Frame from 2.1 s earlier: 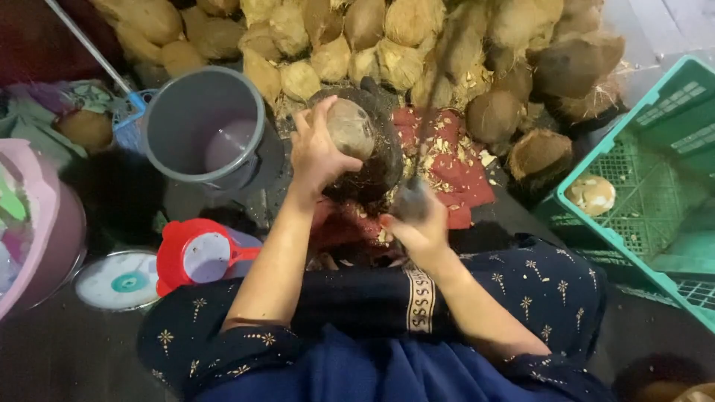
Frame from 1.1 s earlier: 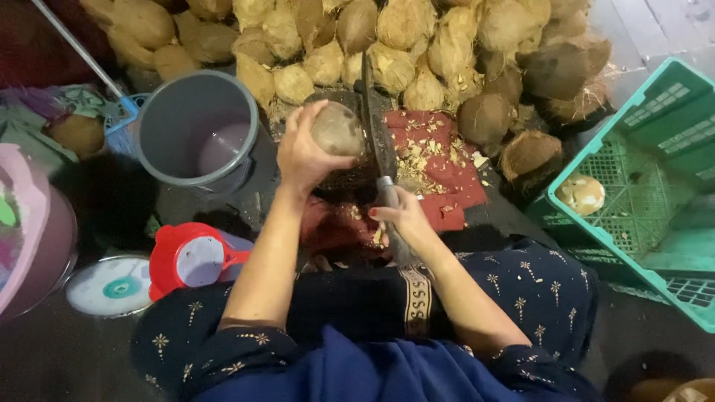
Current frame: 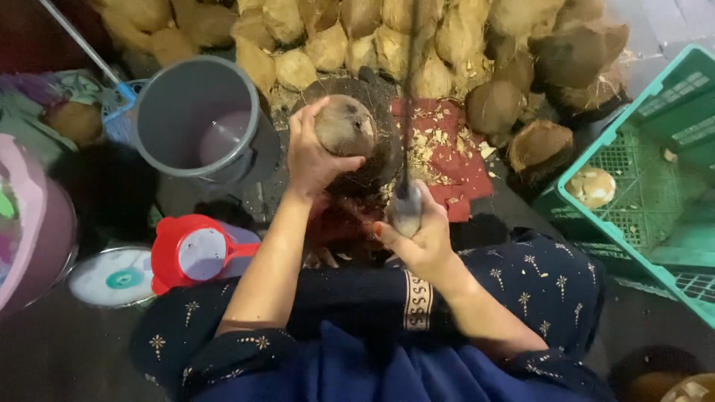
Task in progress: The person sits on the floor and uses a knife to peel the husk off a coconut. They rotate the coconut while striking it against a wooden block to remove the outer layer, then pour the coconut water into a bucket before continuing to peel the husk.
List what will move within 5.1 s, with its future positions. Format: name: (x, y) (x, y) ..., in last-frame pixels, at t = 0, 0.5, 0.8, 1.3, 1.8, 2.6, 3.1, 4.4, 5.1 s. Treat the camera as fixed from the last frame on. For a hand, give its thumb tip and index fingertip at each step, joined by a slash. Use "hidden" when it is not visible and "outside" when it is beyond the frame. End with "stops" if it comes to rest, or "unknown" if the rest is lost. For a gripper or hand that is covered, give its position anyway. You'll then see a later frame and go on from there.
brown dehusked coconut: (344, 127) (339, 128) (326, 124) (334, 126) (336, 127) (332, 130) (344, 133) (343, 128) (334, 133)
curved machete knife: (407, 134) (416, 125) (367, 156) (366, 144) (371, 142) (373, 148) (382, 152) (377, 151) (381, 135)
left hand: (364, 163)/(327, 99) (357, 165)/(334, 95) (348, 155)/(312, 91) (354, 161)/(324, 96) (354, 164)/(325, 98) (345, 172)/(320, 102) (362, 178)/(342, 100) (364, 159)/(329, 96) (350, 174)/(318, 100)
right hand: (380, 223)/(391, 209) (387, 218)/(394, 197) (367, 223)/(368, 210) (365, 221)/(369, 204) (368, 217)/(372, 204) (365, 208)/(369, 194) (374, 214)/(379, 202) (359, 215)/(367, 203) (371, 229)/(377, 208)

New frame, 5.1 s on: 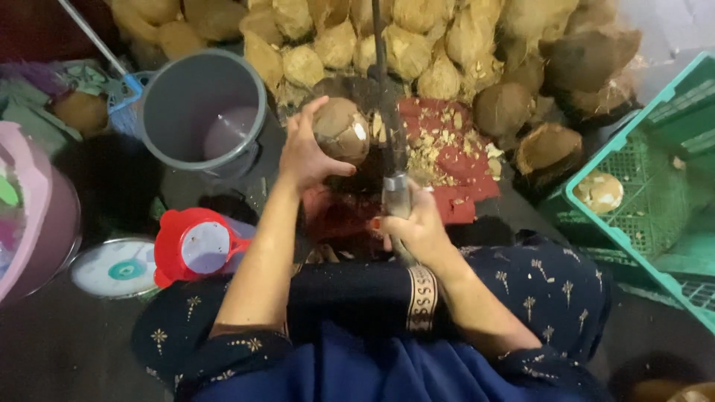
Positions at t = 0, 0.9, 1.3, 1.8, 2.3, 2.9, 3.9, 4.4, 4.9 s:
brown dehusked coconut: (341, 132) (339, 134) (349, 126) (347, 126) (347, 127) (349, 126) stops
curved machete knife: (389, 134) (377, 152) (396, 124) (426, 116) (432, 118) (385, 150) (404, 145) (394, 146) (395, 145)
left hand: (356, 173)/(326, 98) (349, 176)/(327, 97) (364, 167)/(348, 95) (361, 164)/(343, 93) stops
right hand: (377, 229)/(383, 207) (367, 202)/(374, 191) (378, 205)/(391, 184) (385, 195)/(399, 175) (383, 192)/(398, 182) (370, 201)/(377, 198) (387, 192)/(397, 174) (377, 195)/(384, 199) (374, 199)/(385, 192)

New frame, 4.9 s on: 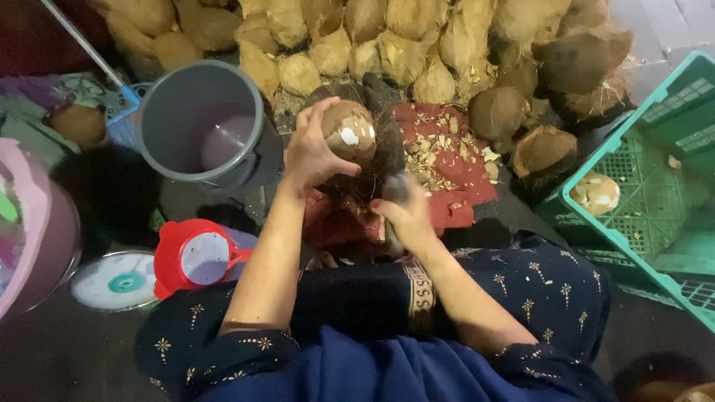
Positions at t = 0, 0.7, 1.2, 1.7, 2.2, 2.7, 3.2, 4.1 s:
brown dehusked coconut: (347, 132) (342, 130) (335, 125) (315, 124) (317, 132) (313, 127) (216, 77) (84, 80)
curved machete knife: (390, 151) (391, 151) (403, 128) (362, 146) (364, 146) (347, 98) (255, 45) (262, 163)
left hand: (357, 173)/(336, 101) (352, 174)/(331, 97) (361, 160)/(312, 95) (332, 120)/(286, 95) (344, 128)/(283, 98) (277, 101)/(285, 129) (165, 83)/(185, 69) (112, 83)/(19, 70)
right hand: (371, 205)/(381, 197) (379, 197)/(383, 204) (376, 192)/(389, 187) (368, 193)/(371, 187) (371, 200)/(373, 199) (354, 145)/(359, 146) (277, 111)/(277, 98) (286, 214)/(295, 203)

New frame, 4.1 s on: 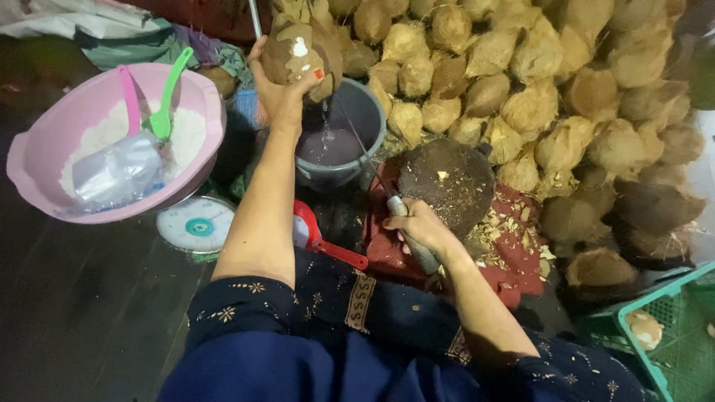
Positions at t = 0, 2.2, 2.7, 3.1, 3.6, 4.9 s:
brown dehusked coconut: (302, 63) (311, 70) (323, 75) (317, 79) (310, 77) (320, 75)
curved machete knife: (380, 176) (539, 183) (461, 173) (501, 192) (490, 198) (462, 143)
left hand: (318, 72)/(267, 38) (343, 85)/(278, 51) (346, 92)/(296, 53) (339, 94)/(292, 56) (333, 87)/(280, 56) (346, 88)/(286, 57)
right hand: (385, 226)/(395, 220) outside/(563, 295) (474, 248)/(473, 207) (467, 271)/(475, 238) (462, 272)/(463, 251) (443, 191)/(449, 196)

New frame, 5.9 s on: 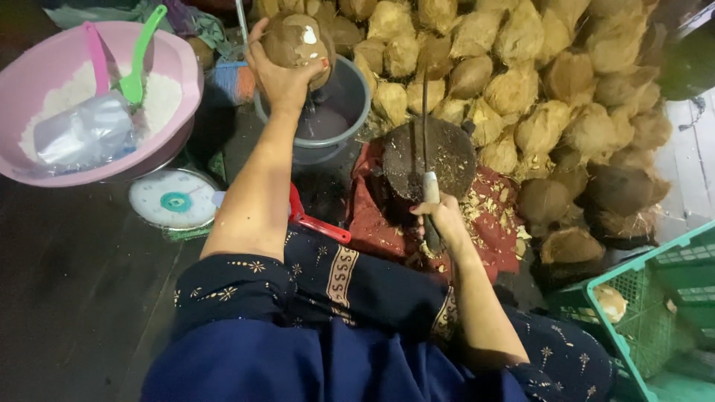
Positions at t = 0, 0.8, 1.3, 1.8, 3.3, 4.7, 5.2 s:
brown dehusked coconut: (297, 50) (284, 13) (303, 24) (308, 34) (294, 31) outside outside
curved machete knife: (426, 148) (381, 137) (445, 152) (436, 159) (387, 152) (355, 119) (403, 146)
left hand: (321, 59)/(267, 22) (312, 34)/outside (329, 44)/(274, 2) (333, 55)/(281, 8) (310, 36)/(257, 4) outside (336, 9)/outside
right hand: (414, 211)/(419, 207) (394, 202)/(405, 195) (435, 207)/(444, 207) (430, 208)/(440, 207) (395, 218)/(406, 212) (359, 174)/(367, 172) (401, 195)/(406, 201)

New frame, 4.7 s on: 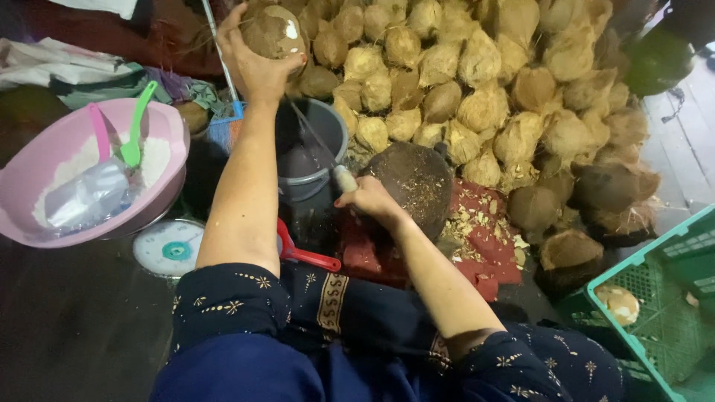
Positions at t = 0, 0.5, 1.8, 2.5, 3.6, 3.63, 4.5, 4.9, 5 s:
brown dehusked coconut: (274, 39) (271, 54) (277, 72) (274, 58) (272, 66) (270, 65) (272, 71) (284, 71) (286, 71)
curved machete knife: (327, 154) (373, 172) (432, 197) stops
left hand: (297, 52)/(244, 9) (301, 63)/(233, 40) (305, 87)/(253, 53) (303, 76)/(247, 38) (293, 81)/(242, 50) (293, 81)/(244, 49) (300, 79)/(246, 54) (309, 90)/(264, 52) (311, 91)/(267, 52)
right hand: (338, 204)/(347, 201) (380, 218)/(386, 223) (438, 250)/(447, 252) (436, 249)/(448, 253) (434, 250)/(445, 250) (433, 250)/(446, 250) (433, 251)/(442, 247) stops

